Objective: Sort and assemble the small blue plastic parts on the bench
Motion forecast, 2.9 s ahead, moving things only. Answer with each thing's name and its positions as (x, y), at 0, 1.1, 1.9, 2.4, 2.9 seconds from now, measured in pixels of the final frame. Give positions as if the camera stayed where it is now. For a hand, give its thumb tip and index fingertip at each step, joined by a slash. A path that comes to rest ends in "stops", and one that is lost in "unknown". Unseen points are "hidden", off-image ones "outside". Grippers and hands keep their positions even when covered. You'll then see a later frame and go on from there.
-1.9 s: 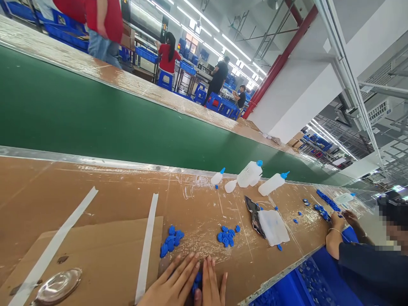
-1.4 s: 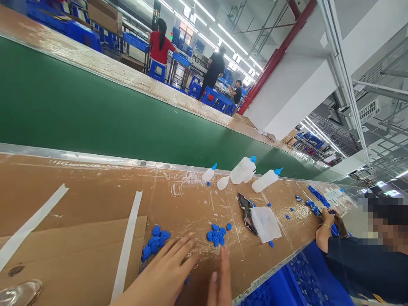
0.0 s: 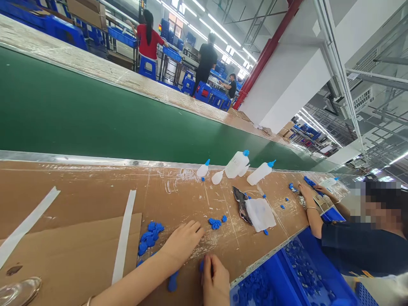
small blue plastic cap: (201, 266) (201, 266) (214, 264) (192, 269) (190, 282)
left hand: (195, 237)/(199, 239) (187, 239)/(189, 242) (192, 238)/(194, 246) (216, 226)/(220, 216) (195, 243)/(195, 239)
right hand: (208, 253)/(201, 272) (203, 253)/(203, 264) (219, 254)/(208, 262) (190, 264)/(193, 266) (214, 249)/(210, 245)

